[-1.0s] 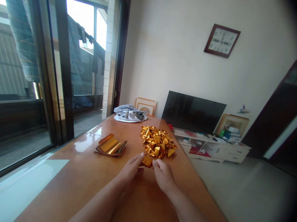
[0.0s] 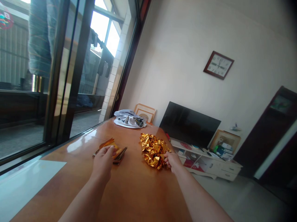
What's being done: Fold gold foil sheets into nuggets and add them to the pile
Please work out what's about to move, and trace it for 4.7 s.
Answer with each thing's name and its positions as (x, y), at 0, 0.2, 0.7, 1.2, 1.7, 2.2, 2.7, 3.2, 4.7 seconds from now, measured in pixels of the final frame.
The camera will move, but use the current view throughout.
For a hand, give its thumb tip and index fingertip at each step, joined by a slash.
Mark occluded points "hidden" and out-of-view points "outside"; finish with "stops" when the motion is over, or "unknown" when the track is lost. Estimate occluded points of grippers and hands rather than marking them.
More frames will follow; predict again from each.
gold foil sheet with white back: (111, 147) (111, 147) (111, 147) (111, 149) (112, 148) (112, 147) (114, 149) (125, 147) (152, 183)
left hand: (116, 146)/(116, 148) (114, 146)/(114, 148) (113, 149)/(112, 149) (117, 155)/(116, 155) (116, 155)/(114, 160) (113, 156)/(114, 157) (113, 154)/(112, 155) (123, 150)/(120, 152) (146, 200)/(150, 194)
right hand: (166, 149)/(165, 153) (164, 157)/(164, 161) (163, 169)/(161, 175) (163, 170)/(159, 177) (162, 170)/(159, 177) (161, 171)/(159, 179) (161, 171)/(159, 179) (161, 171)/(159, 179) (157, 182)/(154, 180)

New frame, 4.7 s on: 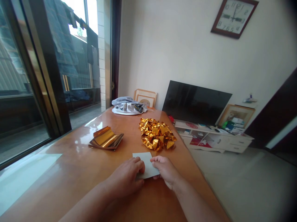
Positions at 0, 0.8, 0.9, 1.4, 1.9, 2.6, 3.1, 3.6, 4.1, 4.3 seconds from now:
left hand: (139, 182)/(142, 177) (139, 179)/(139, 182) (138, 177)/(137, 181) (139, 170)/(133, 175) (138, 168)/(134, 174) (138, 171)/(133, 177) (138, 172)/(134, 177) stops
right hand: (152, 164)/(149, 162) (152, 181)/(150, 180) (151, 177)/(150, 180) (151, 173)/(153, 174) (152, 172)/(155, 175) (151, 172)/(155, 175) (153, 173)/(157, 175) stops

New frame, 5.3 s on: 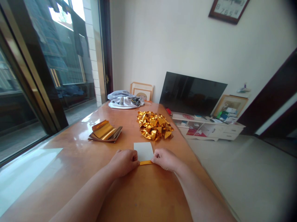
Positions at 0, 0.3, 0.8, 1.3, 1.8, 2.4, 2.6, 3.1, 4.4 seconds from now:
gold foil sheet with white back: (144, 153) (144, 153) (144, 151) (144, 152) (145, 152) (144, 153) (144, 153) (143, 154) (145, 147)
left hand: (138, 162)/(134, 164) (137, 162)/(137, 160) (144, 167)/(145, 171) (145, 169)/(145, 172) (145, 171)/(146, 172) (144, 169)/(144, 173) (139, 167)/(136, 174) (129, 168)/(132, 173) (140, 150)/(136, 152)
right hand: (153, 161)/(156, 162) (153, 161)/(156, 162) (153, 161)/(156, 161) (158, 157)/(157, 158) (156, 172)/(155, 172) (157, 172)/(159, 174) (157, 174)/(159, 174) (157, 175)/(158, 174) (148, 155)/(150, 157)

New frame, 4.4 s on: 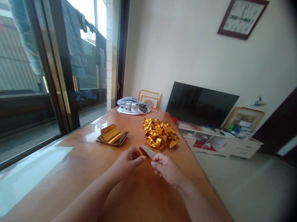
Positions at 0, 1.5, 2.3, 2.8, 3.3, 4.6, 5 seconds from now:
gold foil sheet with white back: (149, 154) (148, 160) stops
left hand: (145, 157)/(140, 159) (142, 175)/(147, 174) (139, 170)/(142, 169) (138, 171)/(140, 171) (136, 170)/(140, 171) (145, 176)/(148, 181) (146, 179)/(148, 181)
right hand: (153, 163)/(154, 165) (158, 175)/(157, 176) (156, 172)/(157, 174) (157, 174)/(158, 175) (156, 173)/(158, 175) (156, 173)/(158, 173) (157, 173)/(159, 173)

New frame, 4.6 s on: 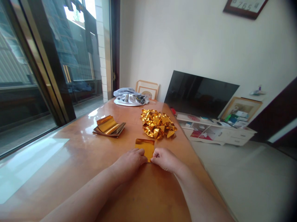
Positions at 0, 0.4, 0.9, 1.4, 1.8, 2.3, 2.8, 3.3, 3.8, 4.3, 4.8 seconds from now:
gold foil sheet with white back: (145, 149) (145, 150) (145, 149) (143, 147) (143, 147) (145, 154) (147, 179) (146, 185) (146, 185) (145, 185) (145, 181)
left hand: (142, 164)/(145, 168) (143, 166)/(145, 168) (145, 167)/(146, 168) (145, 166)/(144, 170) (144, 163)/(145, 164) (147, 168)/(147, 170) (147, 206)/(148, 205) (149, 221)/(150, 212) outside/(152, 210) outside/(152, 209) (150, 221)/(153, 203)
right hand: (153, 161)/(155, 161) (154, 161)/(156, 161) (153, 168)/(152, 166) (149, 165)/(146, 167) (156, 166)/(151, 164) (156, 166)/(154, 165) (162, 204)/(158, 199) (160, 218)/(157, 193) outside/(156, 195) (155, 218)/(154, 195) (156, 216)/(150, 190)

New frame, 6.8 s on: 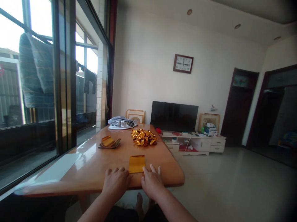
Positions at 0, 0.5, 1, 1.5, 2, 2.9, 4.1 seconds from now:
gold foil sheet with white back: (137, 164) (137, 163) (138, 163) (141, 159) (146, 160) (141, 168) (141, 168)
left hand: (130, 175)/(128, 179) (128, 172)/(128, 173) (136, 163)/(131, 165) (133, 164)/(131, 161) (140, 163)/(141, 155) (138, 174)/(137, 177) (133, 172)/(133, 173)
right hand: (144, 178)/(143, 169) (145, 174)/(143, 169) (143, 175)/(140, 170) (146, 170)/(143, 168) (145, 164)/(142, 153) (150, 160)/(150, 155) (148, 171)/(147, 172)

